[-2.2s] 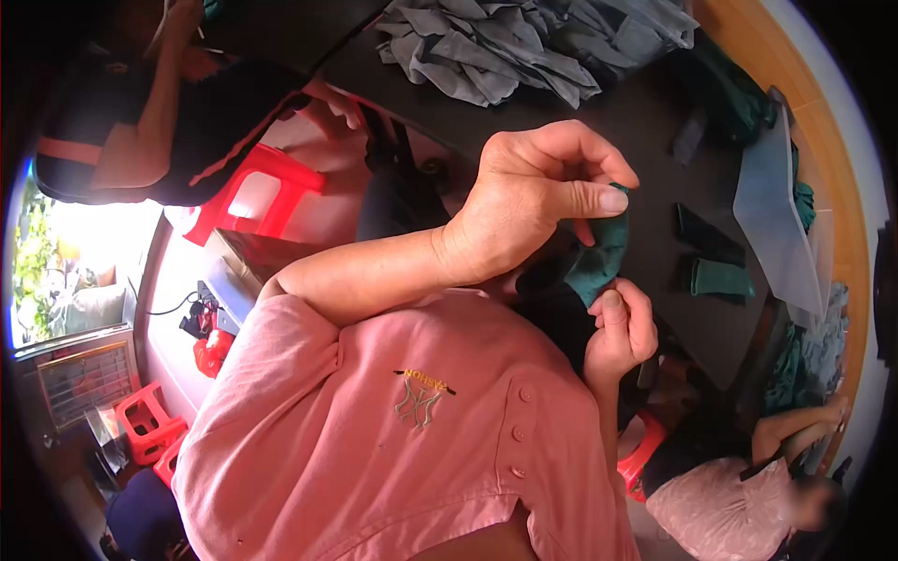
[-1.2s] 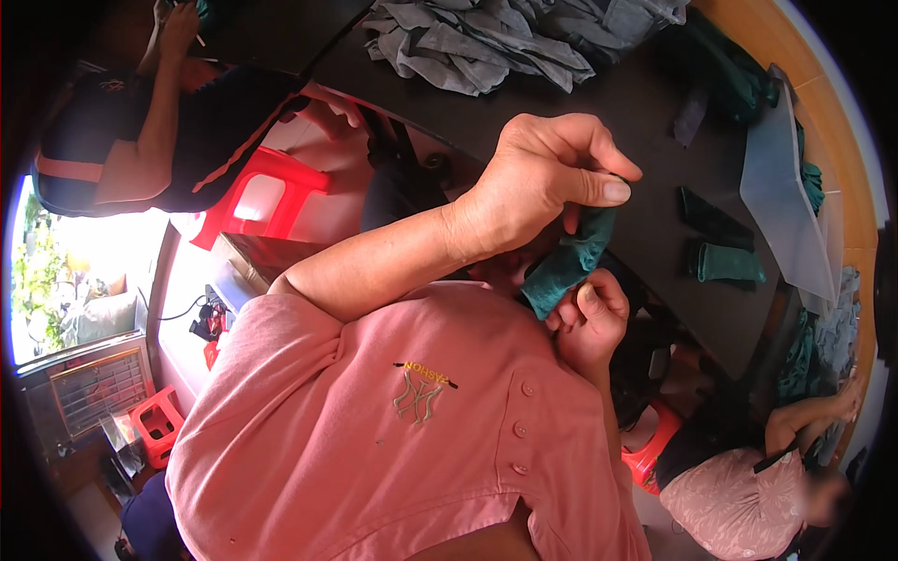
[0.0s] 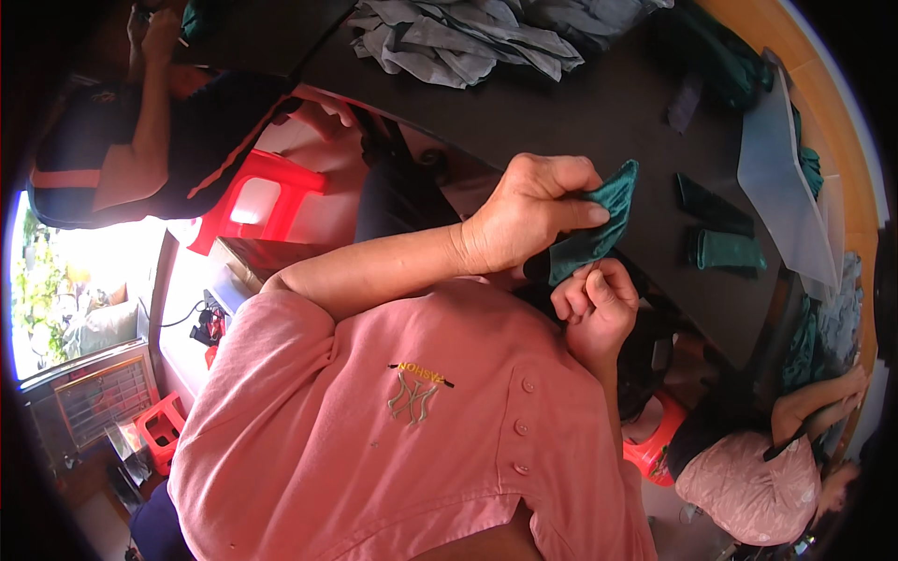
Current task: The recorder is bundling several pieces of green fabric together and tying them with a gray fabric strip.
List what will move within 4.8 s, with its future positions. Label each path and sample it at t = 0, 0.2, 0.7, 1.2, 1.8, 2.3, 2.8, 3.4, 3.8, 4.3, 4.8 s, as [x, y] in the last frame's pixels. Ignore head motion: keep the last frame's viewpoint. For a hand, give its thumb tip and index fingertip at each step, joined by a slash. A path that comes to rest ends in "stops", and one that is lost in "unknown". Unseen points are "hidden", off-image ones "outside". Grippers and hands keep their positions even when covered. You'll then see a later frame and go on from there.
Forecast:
green fabric piece: [598, 231] [610, 220] [610, 224] [611, 233] [597, 232] [608, 208] [602, 211] [611, 221] [612, 215] [609, 232] [613, 234]
left hand: [588, 229]/[602, 206] [595, 191]/[622, 147] [611, 168]/[628, 168] [609, 190]/[627, 190] [606, 189]/[614, 190] [614, 153]/[620, 142] [618, 161]/[621, 150] [618, 180]/[630, 156] [625, 168]/[636, 146] [609, 182]/[628, 166] [607, 189]/[628, 168]
right hand: [602, 275]/[583, 284] [602, 270]/[591, 274] [601, 275]/[597, 273] [609, 275]/[610, 270] [604, 272]/[601, 274] [605, 275]/[602, 279] [599, 280]/[598, 279] [609, 272]/[606, 272] [613, 268]/[607, 268] [603, 275]/[600, 275] [594, 279]/[590, 281]

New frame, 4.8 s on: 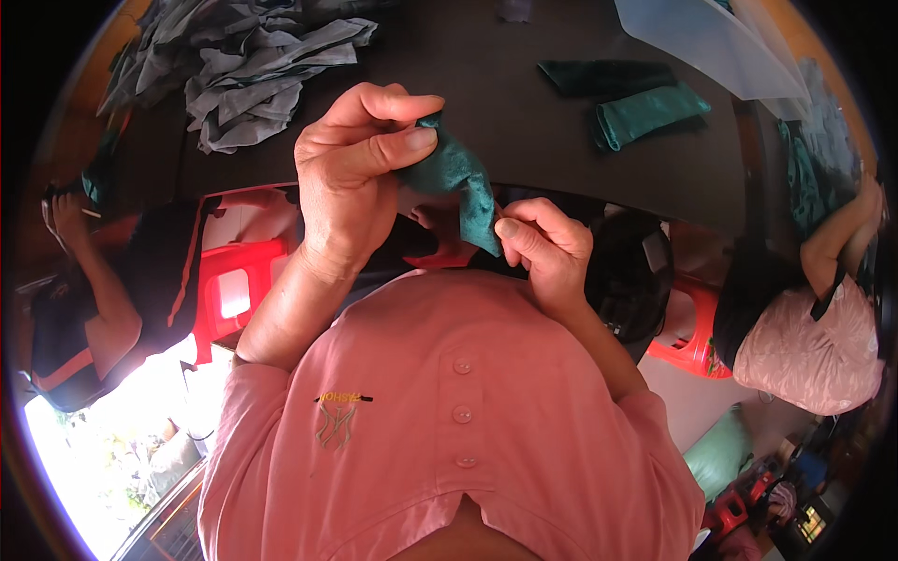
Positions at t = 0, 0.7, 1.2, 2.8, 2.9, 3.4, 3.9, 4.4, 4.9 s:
green fabric piece: [457, 177] [291, 79] outside [586, 74] [585, 74] [631, 54] [630, 107] hidden hidden
thin wooden stick: [498, 210] [388, 85] [344, 119] stops
thin stack of dark green fabric pieces: [606, 77] [606, 77] [606, 77] [589, 80] [588, 79] [638, 59] [634, 110] hidden hidden
thick stack of green fabric pieces: [650, 116] [650, 116] [650, 116] [650, 116] [650, 116] [650, 116] [650, 116] [668, 109] [655, 108]
left hand: [424, 136]/[427, 102] [262, 98]/[245, 53] unknown
right hand: [501, 222]/[500, 226] [443, 112]/[461, 113] [407, 68]/outside [637, 66]/[649, 60] [638, 66]/[650, 59] [688, 49]/[693, 46] [670, 87]/[671, 70] [674, 67]/[676, 51] [664, 76]/[668, 64]

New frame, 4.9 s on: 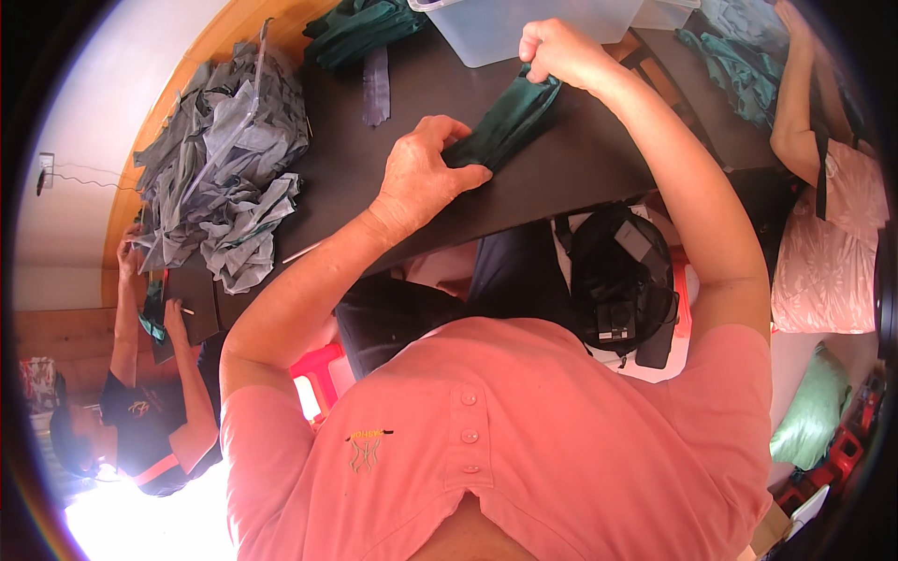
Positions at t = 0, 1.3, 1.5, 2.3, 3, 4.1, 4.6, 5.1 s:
thick stack of green fabric pieces: [508, 123] [520, 140] [525, 145] [532, 145] [536, 147] [534, 148] [531, 145] [527, 155]
left hand: [480, 177]/[463, 142] [515, 149]/[525, 108] [521, 154]/[525, 136] [539, 167]/[549, 137] [537, 152]/[539, 139] [537, 137]/[539, 130] [550, 147]/[550, 138] [523, 134]/[535, 117]
right hand: [531, 78]/[531, 63] [560, 147]/[561, 122] [582, 157]/[586, 117] [587, 162]/[586, 145] [576, 170]/[581, 154] [590, 163]/[583, 145] [587, 158]/[582, 136] [586, 168]/[585, 153]

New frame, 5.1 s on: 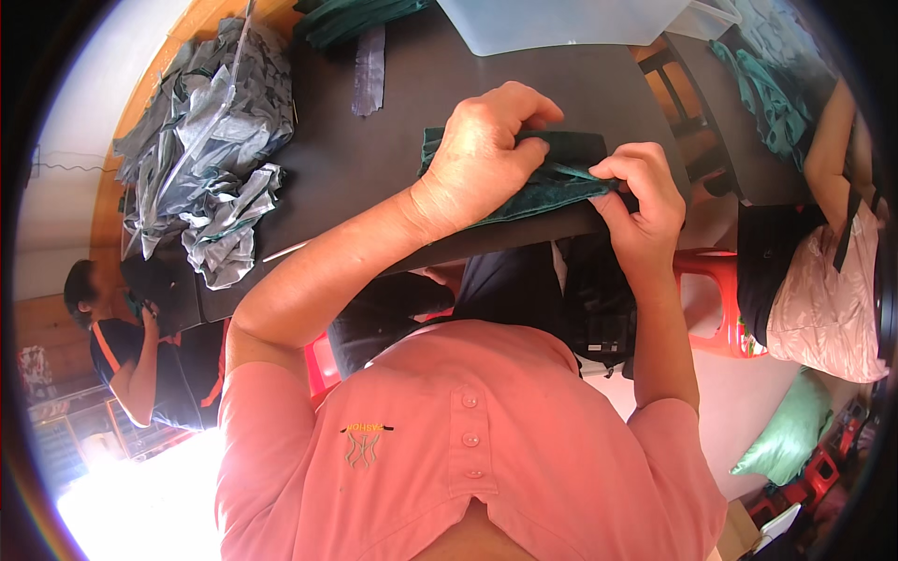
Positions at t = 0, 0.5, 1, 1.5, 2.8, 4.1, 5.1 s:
thick stack of green fabric pieces: [540, 175] [539, 177] [519, 193] [516, 197] [509, 211] [505, 216] [515, 210]
left hand: [536, 140]/[551, 122] [537, 151]/[556, 147] [576, 143]/[569, 129] [568, 156]/[574, 149] [573, 172]/[575, 162] [570, 166]/[573, 156] [582, 163]/[576, 153]
right hand: [601, 186]/[603, 172] [595, 182]/[610, 156] [591, 184]/[605, 166] [594, 189]/[610, 172] [587, 201]/[605, 189] [583, 201]/[600, 191] [594, 198]/[610, 189]

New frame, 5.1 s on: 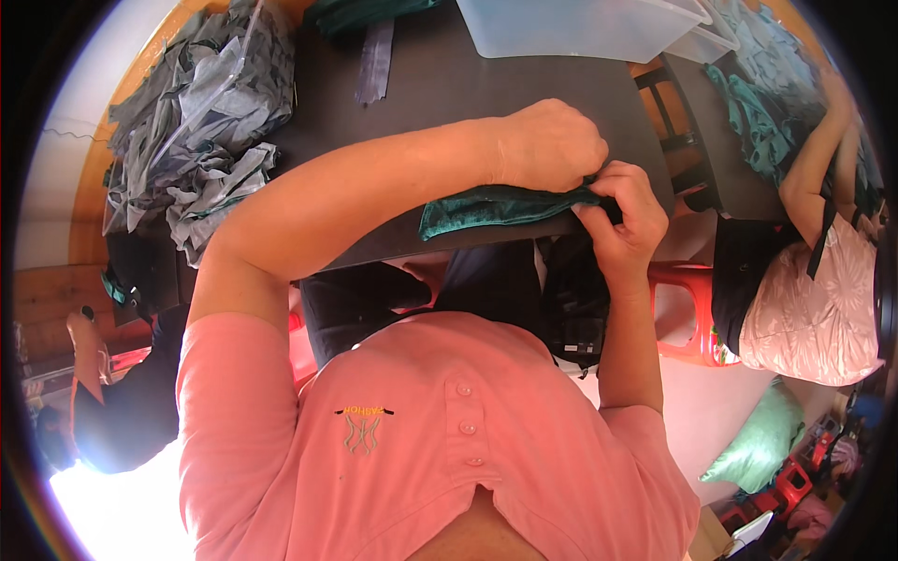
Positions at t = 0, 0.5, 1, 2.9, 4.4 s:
thick stack of green fabric pieces: [505, 208] [507, 191] [543, 176] outside hidden
left hand: [573, 168]/[568, 159] [576, 164]/[568, 167] [524, 215]/[564, 110] [331, 4]/outside [380, 1]/[382, 1]
right hand: [583, 201]/[599, 193] [586, 186]/[604, 182] [606, 177]/[621, 171] outside [413, 11]/outside

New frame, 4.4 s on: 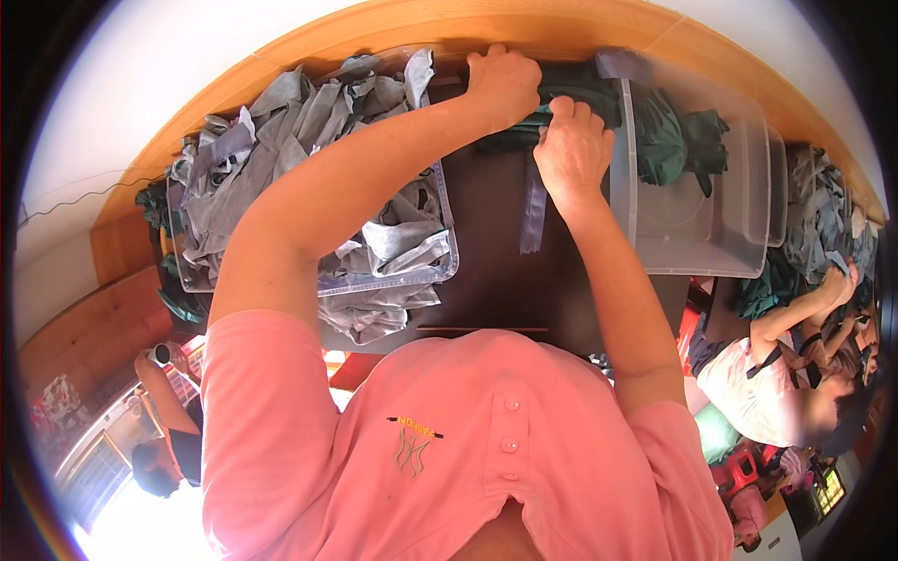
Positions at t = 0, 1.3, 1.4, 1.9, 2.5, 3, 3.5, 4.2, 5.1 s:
gray fabric strip: [533, 210] [533, 210] [533, 210] [534, 205] [541, 190] [548, 183] [576, 152] [553, 107] [554, 100]
gray fabric strip: [622, 65] [622, 65] [622, 65] [622, 65] [622, 65] [622, 65] [608, 71] [521, 85] [521, 156]
left hand: [523, 96]/[519, 87] [506, 118]/[537, 83] [509, 121]/[538, 85] [543, 126]/[548, 95] [521, 183]/[536, 153] [545, 177]/[548, 164] [563, 153]/[560, 142] [557, 115]/[550, 107] [570, 125]/[552, 89]
right hand: [558, 133]/[560, 118] [561, 115]/[575, 96] [565, 117]/[580, 93] [529, 205]/[551, 206] [538, 165]/[543, 183] [554, 135]/[554, 115] [627, 77]/[624, 61] [555, 79]/[545, 74] [553, 178]/[546, 161]

